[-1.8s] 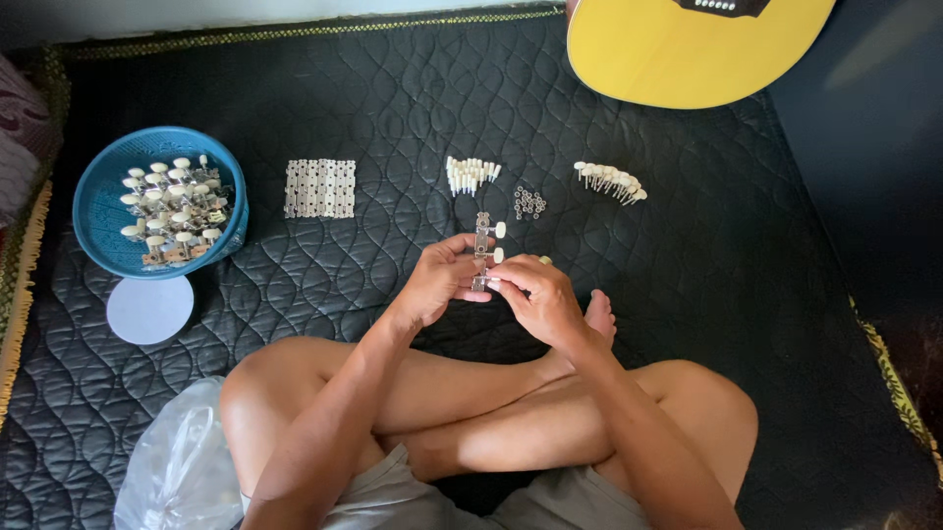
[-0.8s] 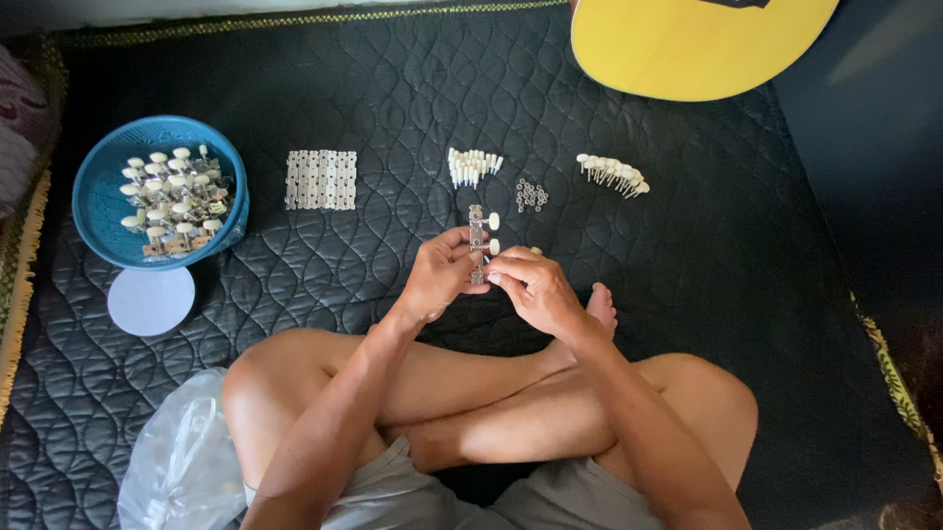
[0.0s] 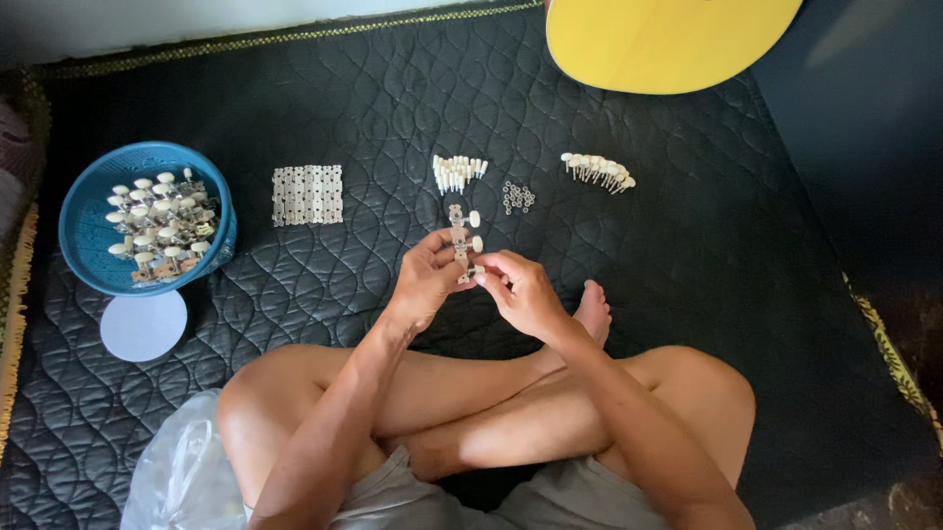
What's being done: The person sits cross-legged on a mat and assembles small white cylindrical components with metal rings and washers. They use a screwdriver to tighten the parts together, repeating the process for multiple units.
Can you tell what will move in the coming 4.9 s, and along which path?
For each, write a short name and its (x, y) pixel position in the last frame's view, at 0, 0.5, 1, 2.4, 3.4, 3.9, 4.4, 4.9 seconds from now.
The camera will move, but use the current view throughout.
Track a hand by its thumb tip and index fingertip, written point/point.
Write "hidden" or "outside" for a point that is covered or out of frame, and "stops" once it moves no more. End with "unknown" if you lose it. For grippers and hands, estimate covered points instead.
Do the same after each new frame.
metal guitar tuner plate with white knobs: (461, 244) (460, 244) (459, 246) (392, 214) (401, 215) (453, 237) (477, 255) (498, 259)
white cylindrical tuner post: hidden hidden hidden (473, 184) (471, 211) (510, 254) (522, 247) (537, 237)
left hand: (467, 262)/(467, 234) (468, 264)/(469, 233) (466, 264)/(467, 235) (403, 220)/(392, 208) (418, 224)/(408, 207) (451, 230)/(454, 223) (475, 257)/(475, 250) (446, 236)/(477, 255)
right hand: (477, 275)/(472, 263) (482, 272)/(481, 258) (480, 271)/(477, 270) (469, 206)/(470, 190) (473, 209)/(466, 203) (509, 260)/(510, 250) (519, 247)/(518, 242) (537, 237)/(535, 231)

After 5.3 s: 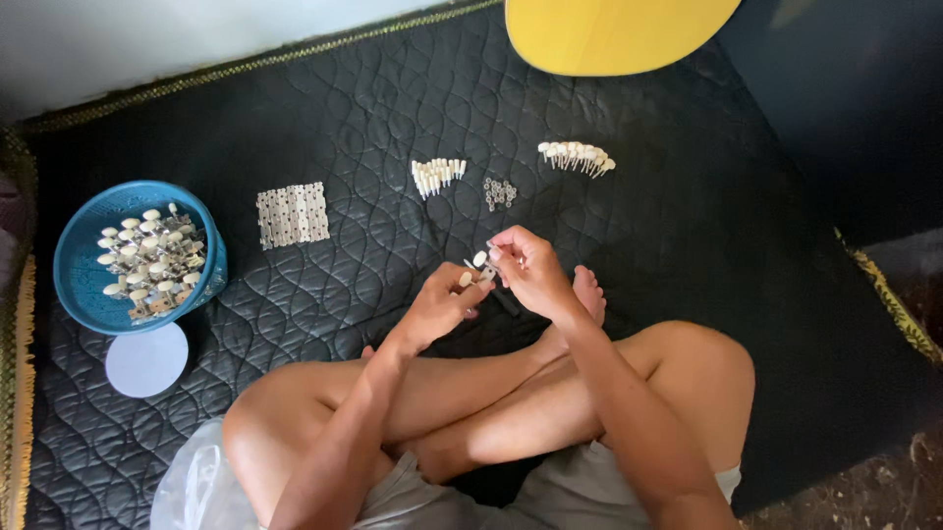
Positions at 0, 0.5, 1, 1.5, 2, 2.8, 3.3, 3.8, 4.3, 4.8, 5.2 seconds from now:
metal guitar tuner plate with white knobs: (476, 277) (461, 270) (463, 270) (464, 273) (464, 273) (467, 286) (467, 286) (466, 289) (432, 265) (426, 267) (421, 266)
left hand: (486, 283)/(487, 281) (465, 256)/(471, 255) (475, 262)/(474, 261) (476, 267)/(475, 271) (474, 265)/(473, 272) (480, 275)/(484, 277) (477, 281)/(482, 290) (481, 277)/(485, 279) (440, 256)/(450, 256) (431, 258)/(444, 259) (428, 263)/(439, 263)
right hand: (496, 253)/(492, 244) (492, 248)/(483, 237) (485, 258)/(479, 250) (483, 256)/(475, 254) (484, 255)/(475, 256) (480, 268)/(479, 268) (481, 271)/(481, 271) (485, 271)/(478, 271) (497, 263)/(497, 254) (488, 210)/(492, 209) (490, 215)/(495, 212)

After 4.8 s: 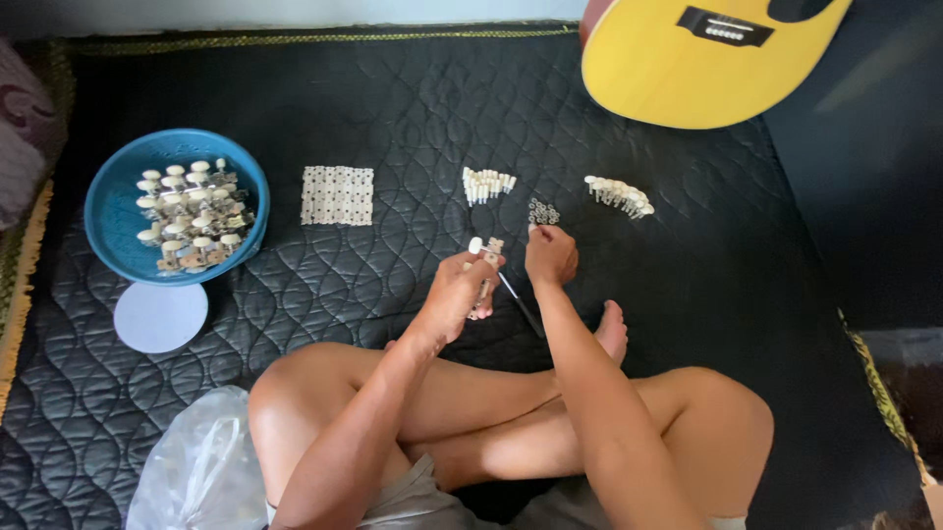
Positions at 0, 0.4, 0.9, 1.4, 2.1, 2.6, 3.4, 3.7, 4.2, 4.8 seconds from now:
metal guitar tuner plate with white knobs: (485, 274) (481, 272) (500, 272) (519, 284) (518, 287) (522, 289) (519, 297) (516, 299) (513, 302) (502, 290)
small metal ring: (535, 224) (533, 230) (550, 264) (535, 281) (530, 281) (531, 283) (528, 283) (527, 284) hidden hidden
left hand: (494, 266)/(503, 270) (489, 271)/(498, 273) (510, 274)/(514, 267) (531, 293)/(534, 279) (526, 295)/(525, 274) (525, 297)/(526, 273) (530, 297)/(527, 296) (527, 298)/(526, 298) (525, 298)/(527, 300) (513, 286)/(515, 284)
right hand: (532, 229)/(534, 229) (529, 234)/(533, 232) (553, 269)/(548, 258) (538, 283)/(537, 277) (534, 283)/(534, 280) (530, 285)/(537, 279) (526, 284)/(529, 271) (526, 284)/(528, 273) (531, 278)/(527, 271) (521, 322)/(531, 300)

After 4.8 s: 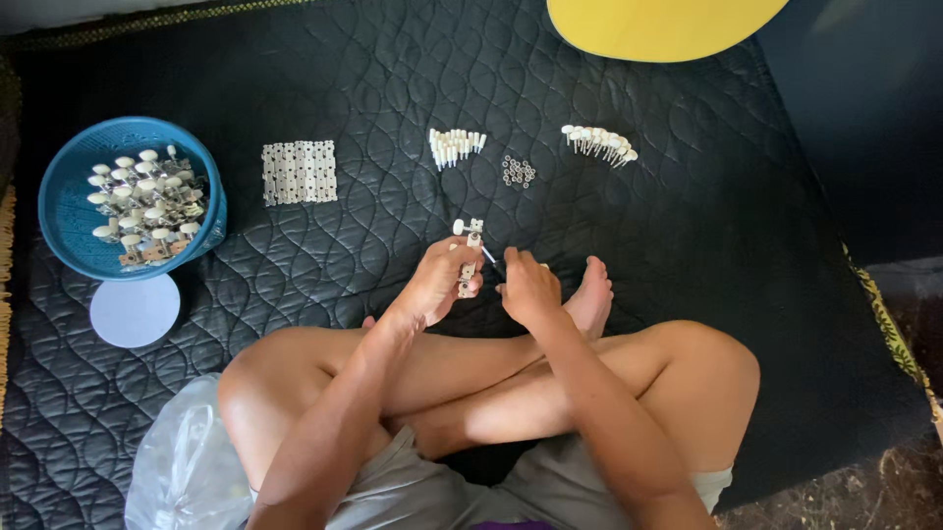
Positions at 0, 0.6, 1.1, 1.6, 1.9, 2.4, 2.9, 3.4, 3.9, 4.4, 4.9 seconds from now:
metal guitar tuner plate with white knobs: (470, 258) (468, 258) (476, 268) (473, 270) (471, 270) (471, 271) (477, 256) (473, 249) (464, 242) (458, 234) (457, 232)
black-handled screwdriver: (502, 271) (537, 228) (541, 251) (534, 257) (533, 257) (532, 259) (529, 258) (526, 259) (519, 261) (514, 257) (515, 253)
left hand: (480, 252)/(484, 250) (477, 263)/(481, 261) (482, 274)/(485, 273) (481, 273)/(485, 270) (481, 272)/(485, 270) (482, 273)/(484, 270) (482, 264)/(477, 257) (476, 256)/(468, 245) (471, 248)/(459, 232) (466, 241)/(453, 221) (459, 240)/(450, 216)
right hand: (500, 289)/(509, 265) (554, 247)/(543, 222) (539, 261)/(536, 244) (534, 265)/(528, 252) (532, 265)/(527, 252) (531, 265)/(523, 254) (528, 263)/(518, 257) (521, 262)/(513, 257) (516, 267)/(523, 254) stops

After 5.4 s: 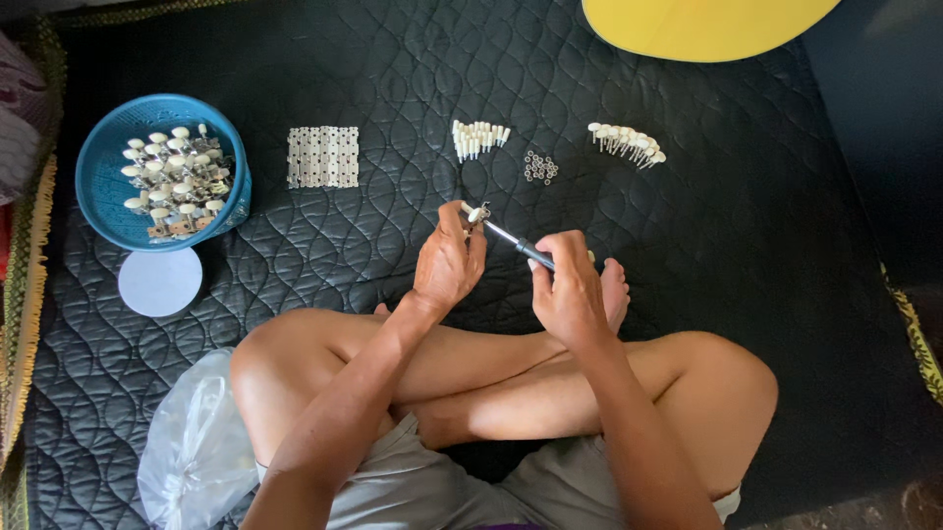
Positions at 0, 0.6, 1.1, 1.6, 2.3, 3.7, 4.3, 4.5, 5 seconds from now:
right hand: (534, 261)/(539, 245) (530, 262)/(534, 249) (532, 258)/(535, 242) (532, 260)/(535, 244) (535, 256)/(533, 245) (523, 264)/(526, 252) (518, 268)/(521, 248) (524, 267)/(524, 257) (523, 264)/(513, 264)

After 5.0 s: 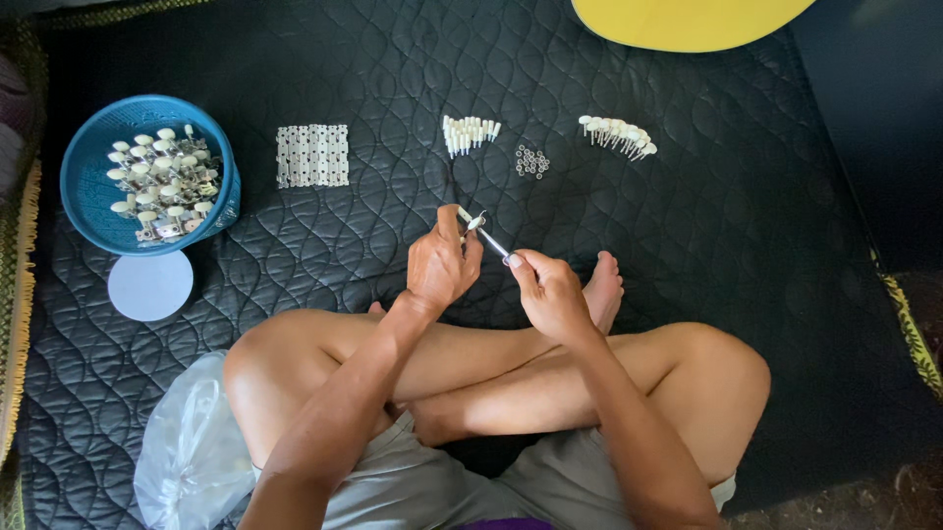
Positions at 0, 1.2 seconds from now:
metal guitar tuner plate with white knobs: (471, 227) (448, 229)
left hand: (472, 238)/(458, 212) (455, 215)/(468, 214)
right hand: (516, 260)/(507, 260) (503, 280)/(506, 254)

